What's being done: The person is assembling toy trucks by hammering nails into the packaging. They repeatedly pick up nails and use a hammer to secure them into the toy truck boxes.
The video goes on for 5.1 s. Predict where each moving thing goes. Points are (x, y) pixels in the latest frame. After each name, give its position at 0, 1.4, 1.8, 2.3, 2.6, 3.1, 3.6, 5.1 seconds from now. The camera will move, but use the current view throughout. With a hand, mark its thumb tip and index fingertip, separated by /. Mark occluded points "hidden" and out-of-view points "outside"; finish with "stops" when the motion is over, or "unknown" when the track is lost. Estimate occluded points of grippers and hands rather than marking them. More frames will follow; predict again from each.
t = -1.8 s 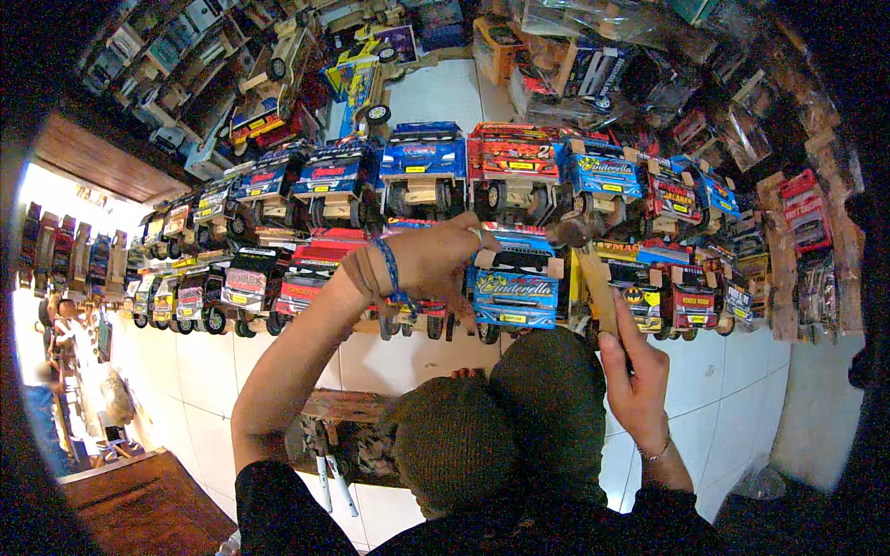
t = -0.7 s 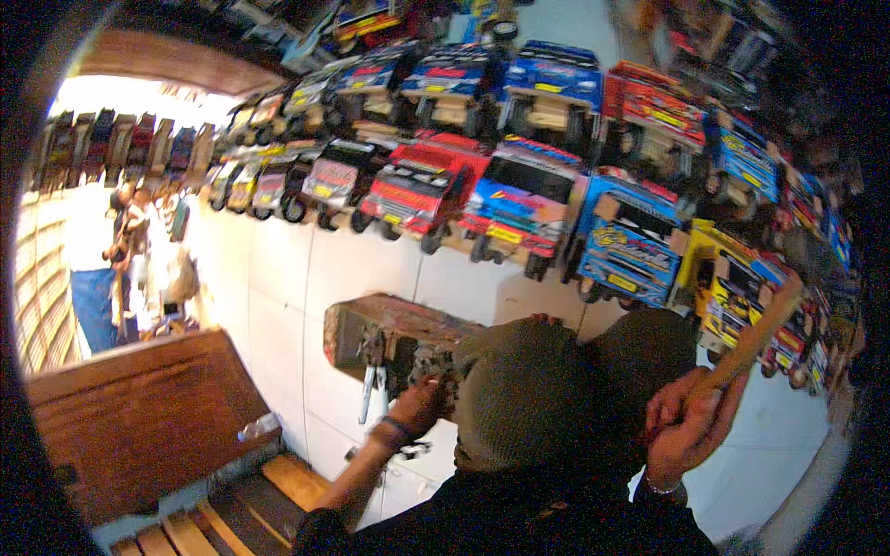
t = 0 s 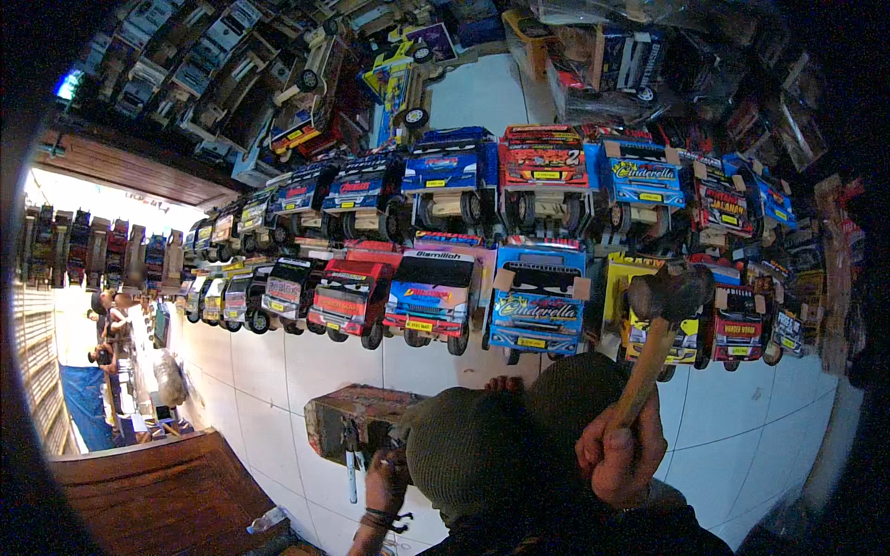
wooden-handled hammer: (648, 364) (637, 327) (640, 224) (597, 172) (588, 174) (584, 161) (581, 170) (411, 356)
left hand: (400, 466)/(401, 455) (511, 134)/(512, 135) (513, 134)/(513, 135) (517, 133)/(517, 133) (518, 133)/(518, 134) (518, 134)/(514, 132) (519, 134)/(515, 133) (327, 398)/(332, 398)
right hand: (623, 431)/(638, 366) (613, 399)/(636, 339) (638, 307)/(655, 252) (618, 223)/(620, 172) (609, 220)/(607, 165) (605, 219)/(603, 159) (603, 226)/(600, 171) (458, 428)/(442, 355)

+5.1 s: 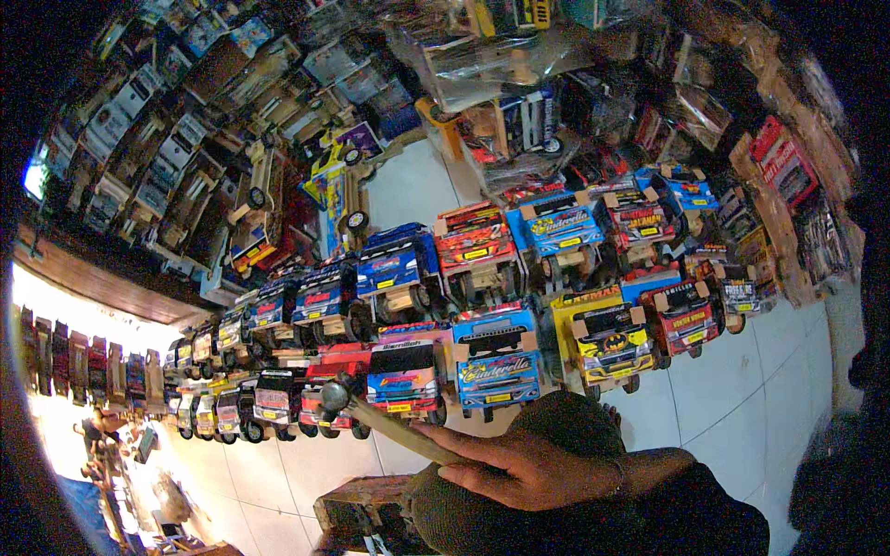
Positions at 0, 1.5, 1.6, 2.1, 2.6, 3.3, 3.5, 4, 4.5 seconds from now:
wooden-handled hammer: (396, 431) (526, 316) (541, 308) (529, 304) (511, 300) (457, 280) (442, 266) (407, 262) (411, 265)
small wooden block: hidden (469, 358) (482, 361) (353, 292) (361, 256) (369, 250) stops
left hand: (333, 494)/(337, 494) (458, 365)/(460, 323) (472, 367)/(475, 329) (353, 296)/(350, 275) (358, 253)/(362, 247) (368, 245)/(370, 242) stops
right hand: (453, 481)/(422, 425) (499, 399)/(497, 372) (508, 391)/(509, 378) (512, 373)/(503, 337) (500, 377)/(499, 341) (475, 330)/(475, 282) (476, 304)/(462, 255) (448, 290)/(418, 248) (451, 291)/(423, 249)

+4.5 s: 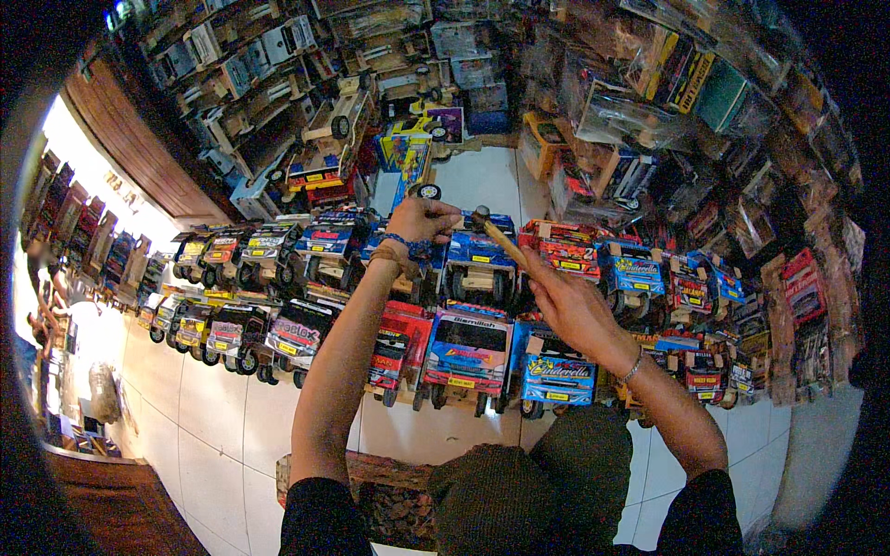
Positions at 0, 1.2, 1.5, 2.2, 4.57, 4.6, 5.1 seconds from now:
wooden-handled hammer: (513, 252) (514, 252) (512, 247) (460, 397) (656, 264) (663, 261) (673, 303)
small wooden block: hidden hidden hidden hidden (615, 312) (618, 301) (584, 239)
left hand: (455, 219)/(456, 217) (454, 216)/(455, 216) (454, 216)/(455, 216) (367, 282)/(370, 270) (610, 304)/(609, 289) (610, 294)/(607, 283) (587, 236)/(581, 228)
right hand: (539, 289)/(532, 242) (542, 291)/(534, 242) (536, 288)/(529, 241) (501, 446)/(482, 380) (627, 326)/(624, 313) (632, 322)/(630, 310) (655, 338)/(654, 329)

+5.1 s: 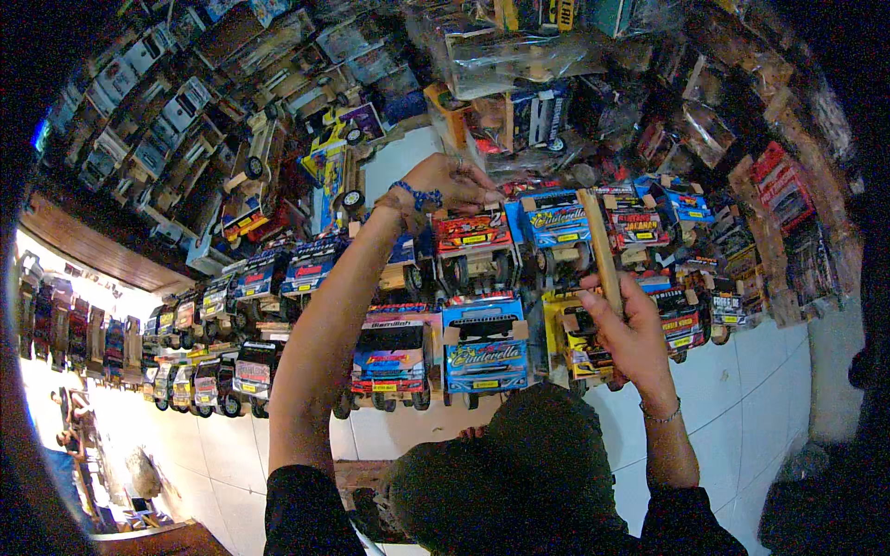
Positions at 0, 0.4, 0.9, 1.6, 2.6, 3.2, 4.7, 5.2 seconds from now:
wooden-handled hammer: (602, 250) (602, 254) (597, 256) (581, 245) (550, 234) (540, 235) (538, 227) (574, 209)
left hand: (491, 201)/(488, 193) (499, 201)/(498, 200) (505, 200)/(506, 200) (504, 200)/(506, 201) (501, 198)/(504, 201) (495, 199)/(500, 197) (497, 199)/(504, 199) (502, 194)/(505, 192)
right hand: (587, 298)/(588, 286) (591, 308)/(593, 296) (584, 308)/(588, 295) (585, 289)/(590, 272) (573, 279)/(575, 240) (566, 276)/(560, 232) (564, 278)/(558, 232) (596, 271)/(601, 220)

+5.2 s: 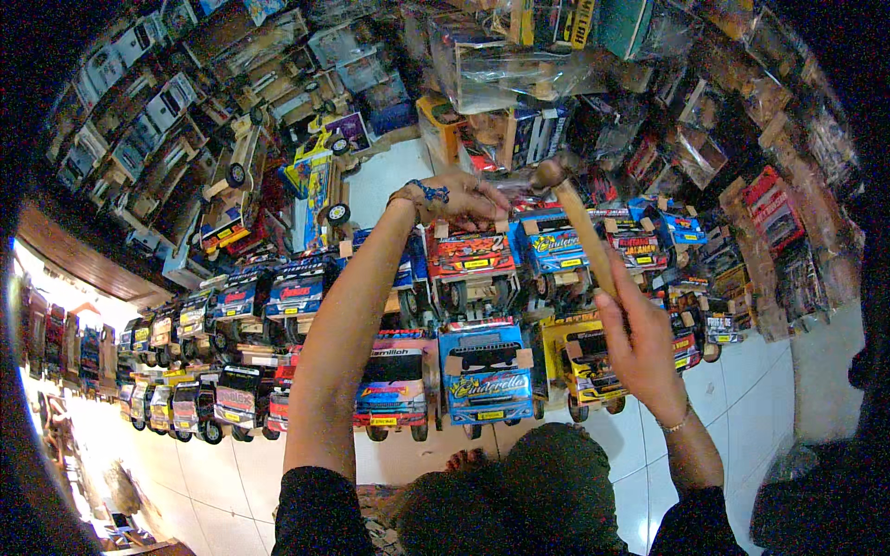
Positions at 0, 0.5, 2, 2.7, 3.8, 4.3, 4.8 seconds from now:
wooden-handled hammer: (585, 236) (650, 253) (560, 318) (580, 360) (481, 338) (580, 306) (555, 316)
small wooden block: hidden hidden hidden hidden (253, 350) (346, 265) (414, 242)
left hand: (501, 215)/(503, 212) (317, 381)/(329, 372) (338, 555)/(324, 543) (265, 508)/(265, 505) (260, 355)/(252, 337) (344, 268)/(348, 253) (414, 241)/(418, 236)
right hand: (606, 300)/(612, 248) (659, 353)/(669, 296) (579, 390)/(555, 343) (570, 426)/(600, 345) (504, 428)/(501, 356) (575, 382)/(587, 333) (549, 383)/(566, 346)

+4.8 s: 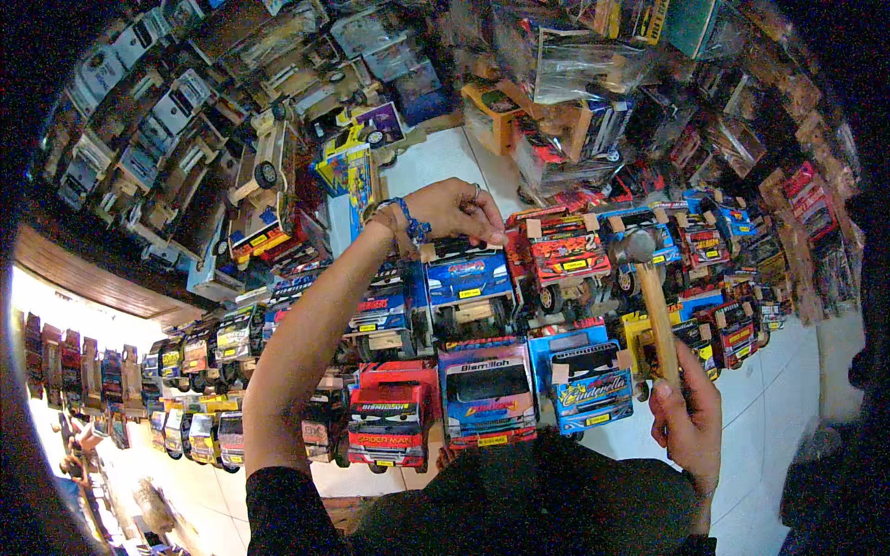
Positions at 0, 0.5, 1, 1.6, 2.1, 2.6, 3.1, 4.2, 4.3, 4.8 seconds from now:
wooden-handled hammer: (658, 317) (645, 308) (587, 288) (549, 275) (540, 271) (539, 269) (550, 267) (542, 264) (542, 265) (699, 270)
right hand: (660, 384)/(665, 344) (648, 371)/(652, 335) (611, 347)/(613, 294) (581, 326)/(573, 270) (576, 324)/(562, 270) (576, 326)/(561, 272) (578, 323)/(568, 270) (575, 323)/(563, 268) (574, 321)/(564, 267) (693, 398)/(704, 302)

